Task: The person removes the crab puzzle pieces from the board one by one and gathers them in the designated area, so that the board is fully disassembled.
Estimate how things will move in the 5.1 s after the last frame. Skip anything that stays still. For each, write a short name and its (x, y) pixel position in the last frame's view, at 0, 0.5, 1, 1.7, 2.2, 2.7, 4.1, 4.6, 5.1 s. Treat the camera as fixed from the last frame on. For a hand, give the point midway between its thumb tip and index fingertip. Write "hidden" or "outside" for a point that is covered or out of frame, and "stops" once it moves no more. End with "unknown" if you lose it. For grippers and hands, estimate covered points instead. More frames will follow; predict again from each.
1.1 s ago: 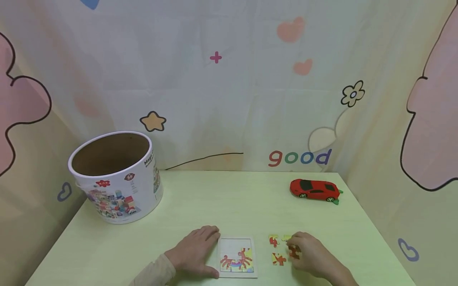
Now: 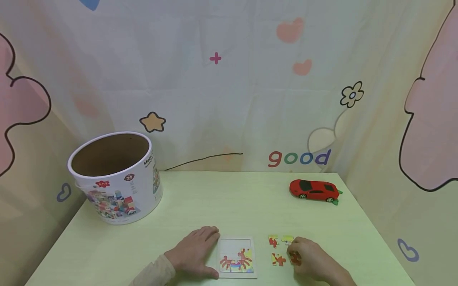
right hand: (290, 256) (290, 255) (287, 253) (274, 245) (264, 241) (253, 238) (242, 249) stops

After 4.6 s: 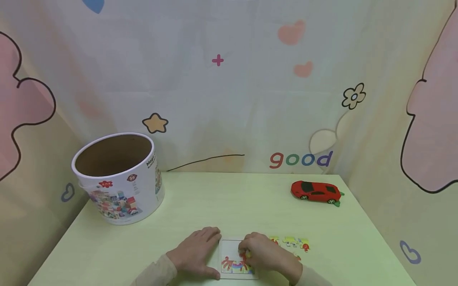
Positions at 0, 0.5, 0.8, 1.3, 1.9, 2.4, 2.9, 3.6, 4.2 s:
yellow and red crab-arm puzzle piece: (246, 256) (246, 255) (246, 255) (247, 254) (249, 252) (258, 251) (268, 251) (278, 250) (288, 249)
right hand: (243, 252) (243, 252) (243, 253) (243, 252) (246, 249) (254, 246) (263, 246) (272, 245) (280, 245)

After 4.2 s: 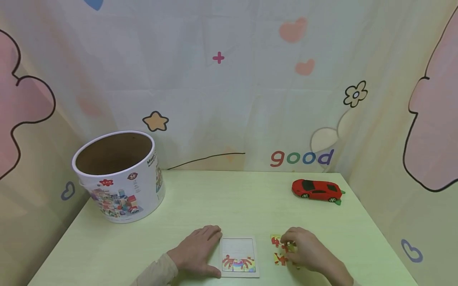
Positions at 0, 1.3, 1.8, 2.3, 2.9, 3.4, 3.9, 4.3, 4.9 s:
yellow and red crab-arm puzzle piece: (289, 248) (304, 250) (309, 250) (313, 253) (313, 258) (313, 260) hidden hidden hidden
right hand: (281, 243) (295, 245) (299, 246) (303, 248) (304, 256) (305, 256) (295, 249) (285, 244) (271, 240)

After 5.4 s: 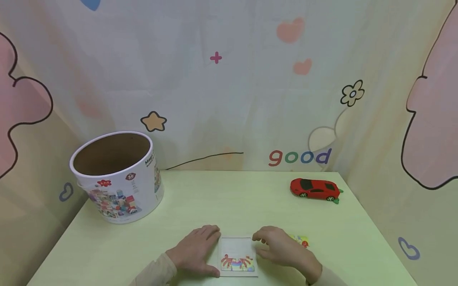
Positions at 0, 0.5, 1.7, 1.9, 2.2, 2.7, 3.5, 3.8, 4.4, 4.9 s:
right hand: (256, 239) (245, 242) (233, 253) (232, 254) (229, 255) (227, 257) (223, 260) (223, 259) (224, 259) (227, 256)

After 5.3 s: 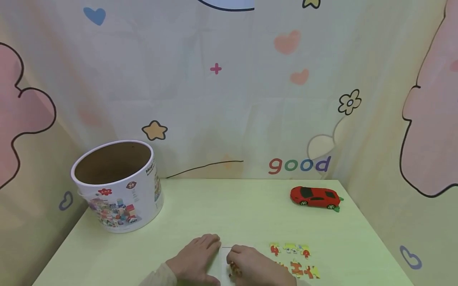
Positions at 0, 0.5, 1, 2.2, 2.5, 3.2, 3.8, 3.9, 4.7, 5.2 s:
crab-legs corner puzzle piece: (235, 269) (245, 264) (252, 263) (264, 267) (267, 268) (271, 270) (276, 273) (276, 274) (283, 280) (284, 282)
right hand: (232, 265) (241, 260) (245, 260) (259, 266) (260, 267) (265, 268) (270, 272) (271, 273) (277, 279) (277, 281)

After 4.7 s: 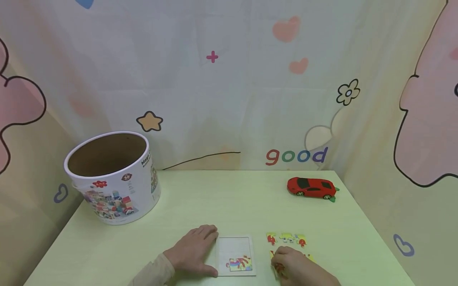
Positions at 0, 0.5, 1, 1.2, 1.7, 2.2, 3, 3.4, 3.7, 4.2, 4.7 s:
crab-legs corner puzzle piece: (279, 269) (280, 271) (280, 273) (281, 273) (280, 278) (280, 278) (280, 278) (280, 278) (280, 278) (280, 278) hidden
right hand: (274, 268) (274, 270) (273, 269) (273, 269) (267, 260) (256, 251) (241, 247) (237, 247) (237, 248) (235, 252) (233, 258)

